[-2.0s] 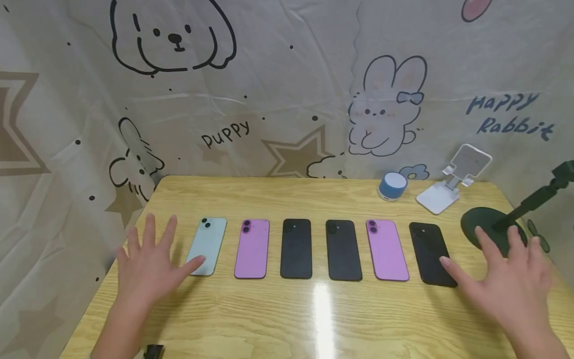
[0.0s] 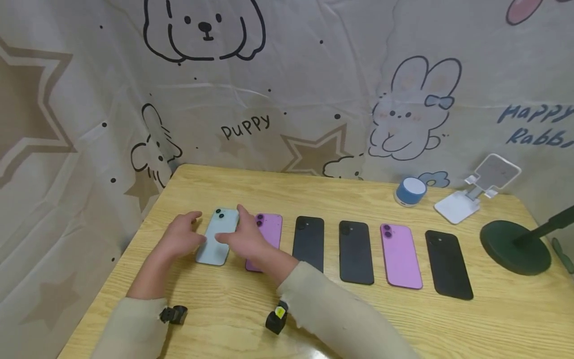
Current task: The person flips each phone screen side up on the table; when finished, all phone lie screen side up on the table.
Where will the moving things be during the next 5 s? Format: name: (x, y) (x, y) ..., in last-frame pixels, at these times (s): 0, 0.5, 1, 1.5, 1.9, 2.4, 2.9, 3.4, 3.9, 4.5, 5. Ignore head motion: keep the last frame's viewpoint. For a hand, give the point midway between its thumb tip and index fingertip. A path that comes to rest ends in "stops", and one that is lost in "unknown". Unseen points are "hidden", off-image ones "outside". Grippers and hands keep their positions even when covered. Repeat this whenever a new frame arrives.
light blue phone: (218, 236) (211, 237) (207, 234) (203, 230) (203, 228) (206, 224) (209, 217) (209, 225) (214, 233) (220, 234) (222, 234)
left hand: (205, 223) (199, 223) (199, 227) (199, 220) (201, 216) (206, 217) (205, 212) (202, 215) (203, 224) (207, 228) (208, 224)
right hand: (230, 217) (227, 224) (222, 229) (216, 228) (207, 223) (207, 214) (214, 209) (224, 221) (229, 230) stops

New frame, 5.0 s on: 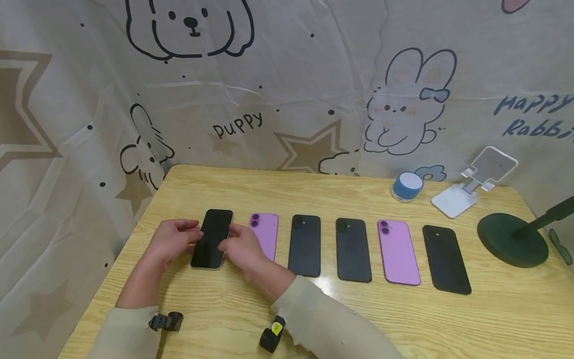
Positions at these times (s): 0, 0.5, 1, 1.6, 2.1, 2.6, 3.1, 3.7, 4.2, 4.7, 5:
left hand: (203, 225) (204, 224) (215, 222) (248, 228) (250, 230) (247, 233) (248, 223) (257, 218) (256, 220) (247, 220) (248, 226)
right hand: (225, 234) (225, 234) (249, 226) (275, 225) (274, 225) (272, 228) (269, 228) (256, 219) (273, 213) (272, 221) (274, 225)

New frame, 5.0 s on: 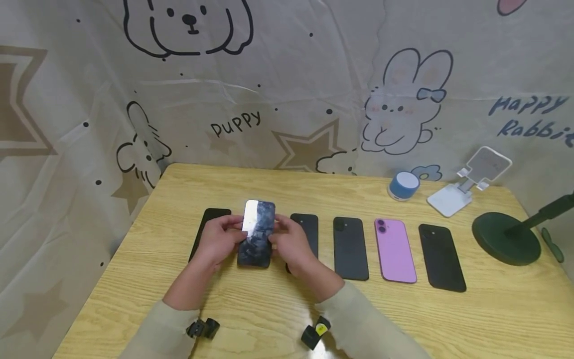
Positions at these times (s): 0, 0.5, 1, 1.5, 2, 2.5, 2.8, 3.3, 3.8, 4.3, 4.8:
black phone: (307, 233) (307, 233) (307, 233) (307, 233) (307, 233) (307, 233) (307, 233) (308, 246) (309, 241) (306, 232) (310, 228)
left hand: (246, 224) (245, 226) (245, 227) (243, 227) (263, 222) (290, 229) (293, 229) (291, 229) (291, 228) (294, 222) (304, 224)
right hand: (272, 223) (268, 223) (269, 226) (269, 228) (299, 227) (325, 228) (324, 229) (324, 238) (318, 237) (308, 232) (308, 216)

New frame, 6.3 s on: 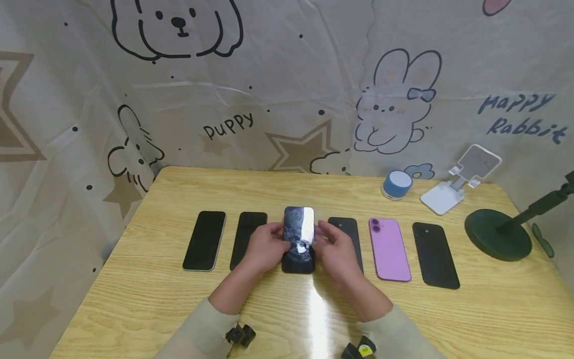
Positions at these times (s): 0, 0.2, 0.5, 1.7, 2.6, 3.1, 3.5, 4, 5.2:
left hand: (287, 233) (286, 233) (286, 233) (332, 236) (329, 235) (334, 231) (339, 225) (346, 224) (334, 236)
right hand: (316, 230) (313, 231) (312, 232) (356, 233) (354, 235) (355, 234) (348, 232) (355, 222) (361, 234)

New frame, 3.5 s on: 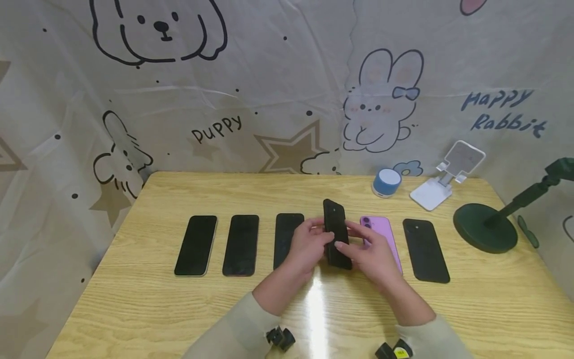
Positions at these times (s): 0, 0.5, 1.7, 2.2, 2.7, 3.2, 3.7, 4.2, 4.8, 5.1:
pink phone: (383, 234) (383, 234) (383, 234) (383, 234) (383, 234) (383, 234) (383, 234) (398, 238) stops
left hand: (330, 224) (336, 224) (326, 235) (325, 236) (325, 235) (358, 231) (373, 228) (369, 228) stops
right hand: (339, 231) (345, 221) (352, 233) (347, 236) (346, 237) (384, 230) (389, 230) stops

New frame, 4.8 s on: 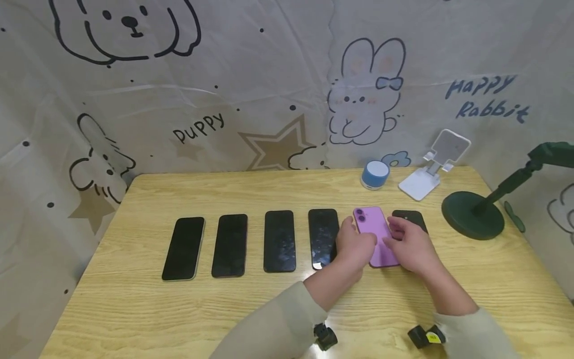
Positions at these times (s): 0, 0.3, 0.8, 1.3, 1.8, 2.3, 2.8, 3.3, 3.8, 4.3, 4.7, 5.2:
black phone: (413, 221) (413, 221) (413, 221) (413, 221) (413, 221) (413, 221) (413, 221) (413, 221) (413, 221) (413, 221) (413, 221) (433, 238)
left hand: (359, 225) (357, 224) (353, 227) (366, 222) (373, 221) (367, 216) (361, 226) (360, 230) (361, 233) (373, 226) (412, 226) (412, 228)
right hand: (382, 226) (378, 226) (383, 228) (376, 223) (384, 215) (390, 216) (387, 223) (387, 226) (381, 231) (407, 224) (425, 226) (432, 232)

